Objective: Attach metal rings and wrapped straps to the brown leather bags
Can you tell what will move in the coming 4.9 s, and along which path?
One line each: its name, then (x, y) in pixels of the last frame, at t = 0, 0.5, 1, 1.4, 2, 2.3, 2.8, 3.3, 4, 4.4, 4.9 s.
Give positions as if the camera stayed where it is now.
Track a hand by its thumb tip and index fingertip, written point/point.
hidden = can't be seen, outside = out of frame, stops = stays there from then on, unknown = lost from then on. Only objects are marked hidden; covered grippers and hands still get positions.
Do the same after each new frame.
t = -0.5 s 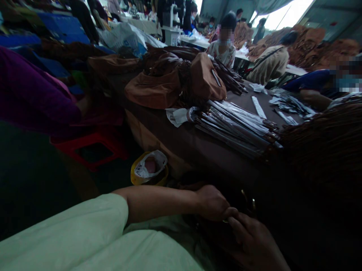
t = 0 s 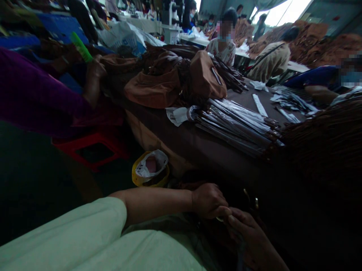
brown fringed leather bag: (218, 236) (219, 234) (217, 232) (218, 235) (228, 238) (262, 251) (242, 242) (248, 233) (247, 235) (241, 223) (248, 230)
plastic-wrapped strap: (242, 251) (246, 249) (237, 244) (247, 251) (279, 269) outside (251, 225) (269, 201) (257, 181) (245, 178) (234, 171)
left hand: (232, 216)/(221, 214) (237, 202)/(226, 206) (229, 200)/(218, 204) (230, 206)/(220, 207) (240, 229)/(238, 218) (247, 228)/(252, 214) (234, 207)/(231, 195) (239, 187)/(224, 180) (263, 194)/(253, 186) (251, 192)/(240, 181) (290, 206)/(271, 200)
right hand: (227, 214)/(224, 222) (234, 213)/(230, 218) (226, 209)/(224, 218) (226, 213)/(225, 221) (237, 199)/(244, 190) (224, 197)/(238, 187) (267, 254)/(266, 233) (305, 233)/(294, 214) (293, 207)/(298, 197) (284, 207)/(279, 194) (298, 210)/(276, 204)

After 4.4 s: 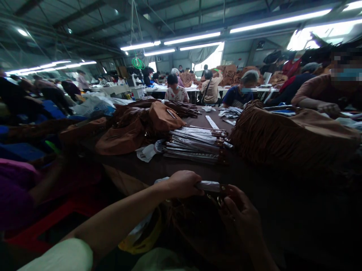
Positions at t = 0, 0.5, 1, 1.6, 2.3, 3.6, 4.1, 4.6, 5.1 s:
brown fringed leather bag: (204, 228) (206, 230) (203, 231) (209, 235) (211, 243) stops
plastic-wrapped strap: (198, 185) (186, 183) (169, 189) (168, 190) (169, 196) stops
left hand: (203, 195)/(197, 189) (224, 193)/(215, 194) (228, 203)/(216, 201) (235, 212)/(225, 208) (241, 217)/(230, 213) (239, 209)/(228, 212) stops
right hand: (225, 196)/(226, 187) (230, 193)/(225, 197) (224, 212)/(224, 209) (229, 217)/(227, 208) (233, 219)/(233, 208) (233, 220)/(230, 211) (230, 221)/(228, 211) (230, 220)/(226, 212) (232, 217)/(230, 210)

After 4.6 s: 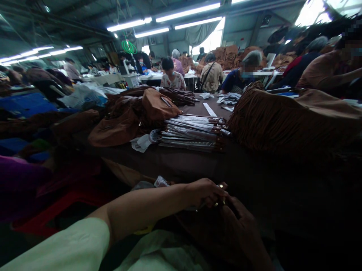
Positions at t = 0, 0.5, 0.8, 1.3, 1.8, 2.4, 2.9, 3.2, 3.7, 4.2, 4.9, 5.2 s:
plastic-wrapped strap: (163, 182) (163, 183) (163, 184) (163, 182) (162, 184) (162, 185) (162, 185) (161, 185) (160, 186) (162, 185) (167, 191) (166, 189)
left hand: (232, 196)/(223, 198) (233, 197)/(223, 197) (232, 197)/(222, 197) (233, 197)/(220, 199) (229, 197)/(221, 199) (226, 203)/(220, 200) (225, 206)/(218, 202) (224, 207)/(218, 204) (224, 208)/(217, 206) (223, 207)/(217, 204) (218, 207)/(215, 207) (217, 207)/(214, 209)
right hand: (225, 206)/(221, 198) (227, 202)/(225, 196) (228, 201)/(225, 197) (226, 208)/(226, 201) (223, 209)/(222, 200) (224, 207)/(226, 199) (224, 209)/(224, 200) (223, 212)/(222, 201) (222, 212)/(222, 199) (218, 213)/(221, 201) (217, 212)/(217, 200) (216, 214)/(213, 204)

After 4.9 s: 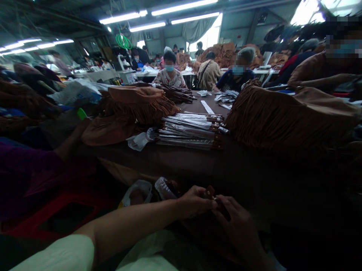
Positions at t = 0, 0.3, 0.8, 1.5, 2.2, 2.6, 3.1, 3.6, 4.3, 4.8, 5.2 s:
plastic-wrapped strap: (165, 190) (164, 188) (165, 181) (170, 189) (172, 188) (171, 185) (166, 181) stops
left hand: (218, 205)/(214, 204) (217, 205)/(213, 206) (220, 216)/(216, 218) (226, 220)/(222, 217) (226, 204)/(224, 211) (224, 203)/(221, 209) (222, 207)/(217, 206) (216, 217)/(216, 214) (213, 220)/(213, 214) (210, 221)/(210, 216) (209, 218)/(212, 216)
right hand: (216, 209)/(216, 197) (215, 211)/(213, 201) (214, 223)/(212, 211) (218, 217)/(215, 206) (220, 213)/(218, 204) (221, 214)/(219, 205) (224, 207)/(223, 199) (221, 213)/(220, 202) (223, 216)/(216, 208) (220, 218)/(214, 212) (221, 219)/(214, 214)

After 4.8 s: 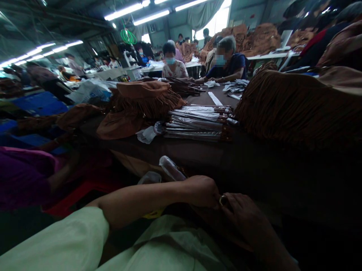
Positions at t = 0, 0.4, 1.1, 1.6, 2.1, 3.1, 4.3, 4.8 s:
brown fringed leather bag: (216, 224) (216, 224) (216, 224) (217, 224) (218, 224) (220, 222) (213, 216) (214, 211)
plastic-wrapped strap: (174, 171) (174, 173) (173, 174) (173, 173) (174, 177) (176, 183) (180, 167) (180, 159)
left hand: (217, 208)/(217, 204) (216, 206)/(219, 204) (217, 207)/(217, 203) (215, 205)/(219, 203) (222, 207)/(223, 204) (225, 197)/(225, 196) (229, 197)/(224, 197) (238, 200)/(227, 199)
right hand: (228, 206)/(221, 201) (228, 207)/(222, 203) (227, 208)/(222, 202) (227, 206)/(223, 200) (231, 206)/(227, 198) (231, 200)/(230, 192) (224, 205)/(227, 196) (234, 196)/(234, 193)

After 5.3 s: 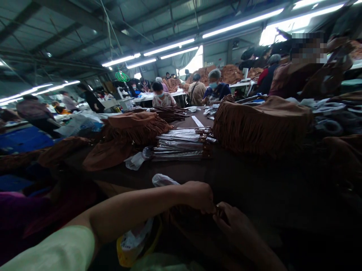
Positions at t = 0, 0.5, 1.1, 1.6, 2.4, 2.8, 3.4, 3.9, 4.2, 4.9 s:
brown fringed leather bag: (201, 230) (201, 234) (207, 241) (207, 250) (201, 237) (199, 236) (207, 249) (202, 238) (207, 250) (206, 247)
plastic-wrapped strap: (168, 181) (171, 182) (174, 189) (172, 194) (168, 190) (166, 188) (176, 199) (172, 185) (171, 200) (173, 199)
left hand: (214, 211)/(208, 213) (217, 215)/(209, 212) (217, 214)/(212, 213) (219, 220)/(215, 218) (219, 213)/(209, 211) (222, 213)/(210, 216) (217, 219)/(216, 222) (223, 219)/(215, 222) (216, 219)/(211, 223) (214, 212)/(209, 215)
right hand: (215, 212)/(216, 215) (214, 215)/(219, 221) (219, 208)/(218, 214) (219, 212)/(216, 218) (215, 214)/(216, 219) (217, 205)/(220, 215) (219, 210)/(215, 216) (216, 217)/(214, 220) (221, 216)/(218, 222) (222, 216)/(220, 221)

